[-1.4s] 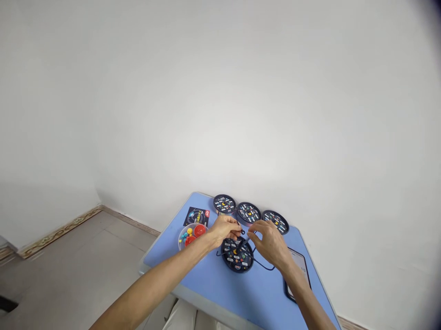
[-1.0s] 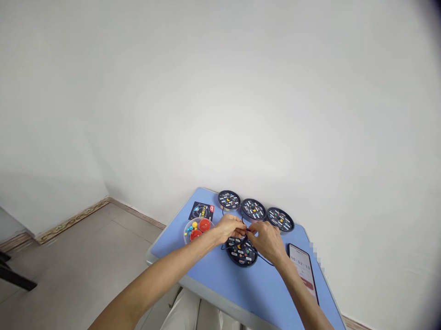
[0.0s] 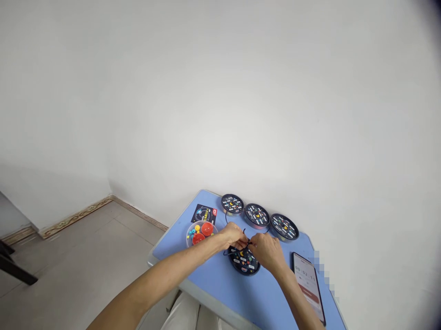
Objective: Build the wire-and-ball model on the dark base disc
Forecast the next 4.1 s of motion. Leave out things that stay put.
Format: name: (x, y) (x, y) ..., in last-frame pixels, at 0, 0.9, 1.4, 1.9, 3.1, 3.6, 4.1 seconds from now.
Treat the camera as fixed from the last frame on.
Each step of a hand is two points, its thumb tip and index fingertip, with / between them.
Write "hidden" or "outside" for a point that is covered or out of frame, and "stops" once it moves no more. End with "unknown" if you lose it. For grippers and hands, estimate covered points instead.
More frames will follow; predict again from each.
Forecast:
short curved black wire arm: hidden (196, 249) (196, 249) hidden (205, 265) (214, 282) (224, 301)
left hand: (253, 242)/(247, 240) (196, 232)/(196, 236) (193, 230)/(195, 237) (191, 241)/(191, 248) (206, 258)/(204, 265) (209, 255)/(209, 261) (209, 239)/(211, 246)

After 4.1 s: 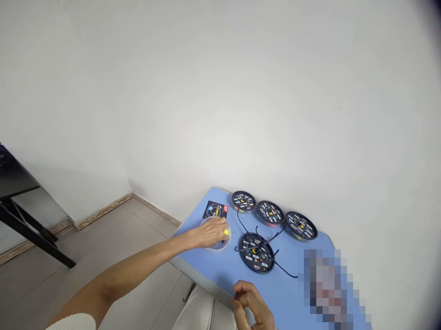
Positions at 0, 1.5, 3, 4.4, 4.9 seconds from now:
short curved black wire arm: (236, 295) (241, 278) (249, 294) (262, 303) (263, 304)
black connector tube: hidden (234, 274) (236, 292) (244, 299) (247, 300)
left hand: (220, 235)/(223, 241) (235, 272)/(239, 283) (232, 292)/(241, 286) (238, 298)/(247, 290) (240, 296)/(248, 294)
right hand: (240, 298)/(236, 315) (241, 284)/(240, 294) (250, 296)/(247, 289) (264, 302)/(262, 292) (264, 304)/(259, 302)

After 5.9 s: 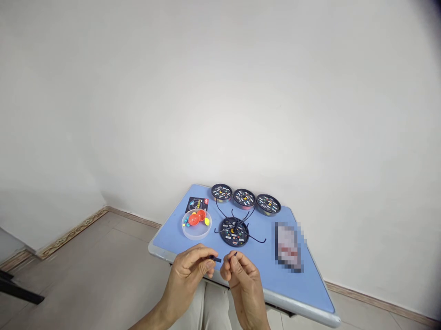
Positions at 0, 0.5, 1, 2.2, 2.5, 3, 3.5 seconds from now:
short curved black wire arm: (234, 256) (227, 258) stops
right hand: (232, 255)/(227, 262) (228, 258)/(224, 265) (227, 262)/(223, 271) (233, 258)/(229, 268) (229, 259)/(226, 267) stops

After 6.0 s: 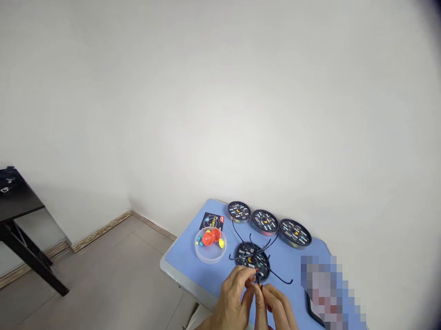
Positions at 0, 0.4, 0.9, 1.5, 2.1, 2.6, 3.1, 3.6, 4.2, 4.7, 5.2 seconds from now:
short curved black wire arm: (260, 285) (250, 284) (246, 270) (256, 257) (251, 253) hidden hidden hidden hidden hidden hidden
black connector tube: (257, 279) (248, 277) (246, 268) (255, 252) (251, 250) (260, 244) (260, 246) (259, 248) (260, 249) (260, 252) (259, 252)
left hand: (254, 285)/(258, 273) (247, 268)/(251, 270) (250, 263)/(251, 266) (252, 245)/(255, 248) (253, 244)/(253, 246) (262, 237)/(263, 238) (254, 243)/(266, 245) (253, 244)/(266, 249) (254, 242)/(258, 249) (254, 246)/(257, 251) (253, 247)/(254, 253)

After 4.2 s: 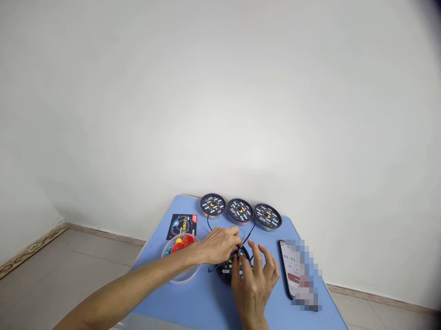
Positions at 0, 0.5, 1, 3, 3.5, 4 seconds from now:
black connector tube: (240, 247) (240, 251) (240, 253) (236, 258) stops
red plastic hemisphere: (178, 247) (178, 247) (178, 247) (178, 247) (184, 264) (170, 243)
red plastic hemisphere: (188, 241) (188, 241) (188, 241) (188, 241) (189, 258) (179, 240)
left hand: (234, 244)/(239, 250) (234, 248)/(238, 253) (233, 251)/(235, 257) (187, 259)/(189, 246) (183, 272)/(190, 256) (178, 251)/(179, 239)

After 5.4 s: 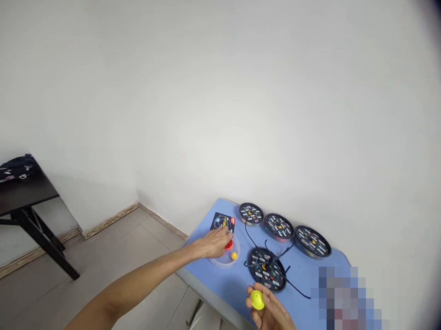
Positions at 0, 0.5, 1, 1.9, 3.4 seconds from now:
yellow ringed planet ball: hidden (272, 312) (294, 311) (332, 309) (321, 291)
left hand: (220, 248)/(231, 244) (241, 270)/(244, 277) (294, 315)/(301, 300) (311, 297)/(318, 300) (312, 295)/(317, 315)

